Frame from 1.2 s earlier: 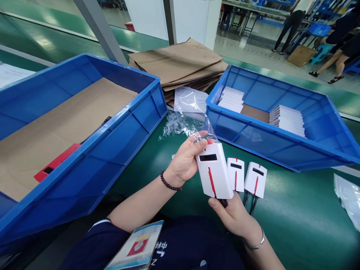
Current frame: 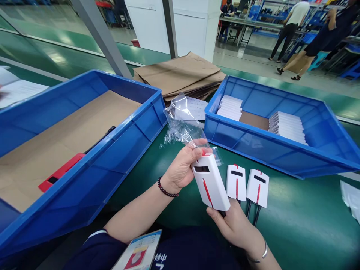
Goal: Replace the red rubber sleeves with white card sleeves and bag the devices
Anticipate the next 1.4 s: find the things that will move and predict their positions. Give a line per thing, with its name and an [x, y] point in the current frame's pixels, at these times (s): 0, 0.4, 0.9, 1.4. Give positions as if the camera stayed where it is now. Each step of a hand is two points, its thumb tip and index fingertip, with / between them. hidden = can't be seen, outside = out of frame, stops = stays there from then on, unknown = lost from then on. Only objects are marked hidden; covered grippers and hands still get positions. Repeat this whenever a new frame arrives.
white device with red stripe and black cables: [210, 182] [212, 181] [219, 175] [230, 174]
clear plastic bag: [188, 126] [193, 126] [205, 128] [220, 124]
left hand: [204, 148]/[205, 142] [208, 156]/[208, 149] [219, 175]/[224, 161] [195, 158]/[230, 149]
right hand: [209, 207]/[206, 206] [210, 208]/[207, 208] [218, 203]/[220, 213] [225, 205]/[227, 216]

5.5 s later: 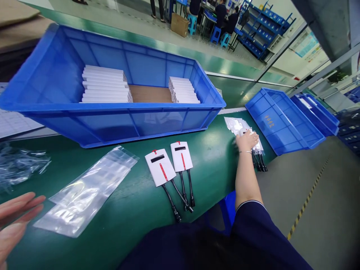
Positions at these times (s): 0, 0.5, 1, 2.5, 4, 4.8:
white device with red stripe and black cables: [249, 138] [254, 138] [239, 150] stops
clear plastic bag: [239, 129] [246, 129] [233, 136] stops
clear plastic bag: [93, 184] [93, 184] [93, 184] [14, 238] [61, 196] [52, 212]
right hand: [238, 135]/[246, 131] [247, 139]/[255, 134] [235, 128]/[243, 127] [100, 171]/[109, 167] [91, 191]/[109, 183] [94, 179]/[113, 183]

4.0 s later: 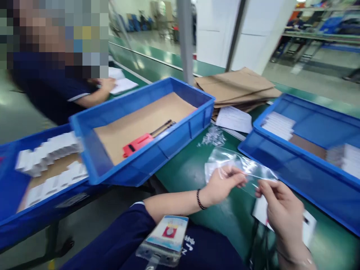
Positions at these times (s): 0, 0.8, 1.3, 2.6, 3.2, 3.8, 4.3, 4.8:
white device with red stripe and black cables: [307, 227] [307, 227] [307, 227] [307, 227] [307, 227] [301, 230] [349, 247] [335, 212]
clear plastic bag: [242, 170] [235, 172] [233, 175] [238, 168] [224, 160] [223, 163] [226, 163] [229, 162]
left hand: [250, 176]/[245, 177] [251, 180]/[243, 176] [247, 178]/[241, 181] [256, 185]/[246, 174] [236, 157]/[226, 161] [230, 160]/[227, 163] [230, 161]/[230, 165] [232, 158]/[229, 162]
right hand: [259, 182]/[258, 185] [266, 178]/[262, 187] [258, 181]/[256, 190] [256, 187]/[263, 175] [292, 235]/[302, 254] [305, 265]/[315, 265] [320, 261]/[304, 265] [300, 227]/[303, 225]

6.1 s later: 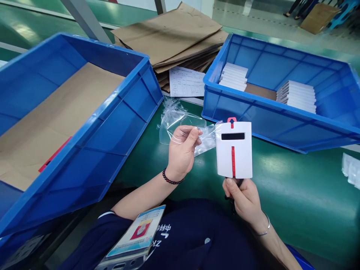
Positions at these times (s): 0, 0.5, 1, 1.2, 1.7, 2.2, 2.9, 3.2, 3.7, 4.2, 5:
white device with red stripe and black cables: [234, 149] [283, 121] [266, 114] [276, 113] [246, 121] [244, 147] [226, 149] [228, 147] [228, 152] [226, 150] [224, 152]
clear plastic bag: [186, 130] [204, 145] [211, 153] [209, 159] [200, 138] [174, 116] [178, 112] [183, 114] [190, 112] [196, 110] [194, 93]
left hand: [200, 126]/[194, 131] [222, 147]/[214, 149] [230, 162]/[224, 151] [231, 169]/[225, 154] [228, 148]/[217, 148] [186, 114]/[179, 120] [196, 114]/[187, 121] [203, 122]/[194, 120] [208, 125]/[197, 119] [215, 130]/[204, 120] [209, 126]/[208, 115]
right hand: [228, 180]/[228, 196] [234, 156]/[252, 146] [225, 154]/[242, 144] [232, 148]/[248, 144] [215, 155]/[230, 146] [238, 179]/[237, 177] [225, 176]/[223, 173] [224, 174]/[223, 170] [225, 177]/[223, 175] [225, 178]/[221, 176] [224, 180]/[220, 180]

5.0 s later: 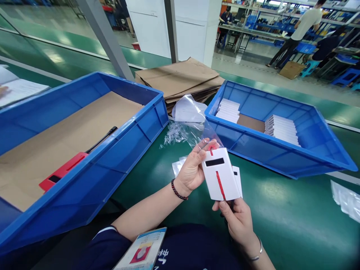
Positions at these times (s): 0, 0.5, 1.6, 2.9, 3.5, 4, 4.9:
white device with red stripe and black cables: [220, 174] [218, 175] [226, 173] [220, 176] [217, 178] stops
clear plastic bag: [197, 126] [203, 133] [206, 146] [205, 147] stops
left hand: [209, 151]/[207, 142] [210, 148]/[207, 148] [213, 155]/[211, 147] [213, 159]/[211, 147] [214, 157]/[211, 152] [211, 157]/[209, 148] [213, 157]/[213, 148]
right hand: [221, 202]/[217, 202] [220, 202]/[215, 201] [226, 199]/[222, 195] [220, 203]/[215, 199] [217, 204]/[213, 204] stops

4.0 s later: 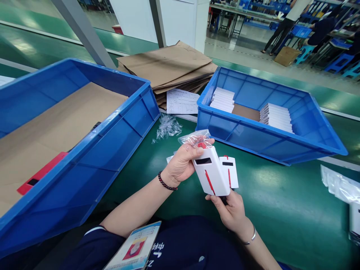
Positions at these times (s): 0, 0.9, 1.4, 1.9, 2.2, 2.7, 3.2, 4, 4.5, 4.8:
white device with red stripe and black cables: [211, 172] [211, 172] [213, 172] [269, 168] [249, 145] [240, 135] [232, 142] [221, 158] [217, 160] [220, 158]
clear plastic bag: [196, 139] [196, 139] [197, 141] [193, 147] [207, 170] [199, 166] [171, 140] [174, 140] [173, 135] [177, 139]
left hand: [205, 149]/[203, 139] [207, 149]/[207, 140] [210, 152]/[207, 142] [191, 142]/[202, 143] [210, 189]/[214, 161] [196, 158]/[195, 160] [173, 133]/[171, 139] [177, 134]/[174, 140] [182, 133]/[173, 134] [185, 138]/[179, 136]
right hand: [213, 196]/[208, 196] [213, 196]/[210, 196] [216, 196]/[212, 196] [237, 193]/[232, 189] [221, 175]/[230, 171] [216, 168]/[228, 163] [228, 175]/[227, 167] [219, 188]/[219, 179] [216, 188]/[215, 178] [219, 184]/[219, 174]

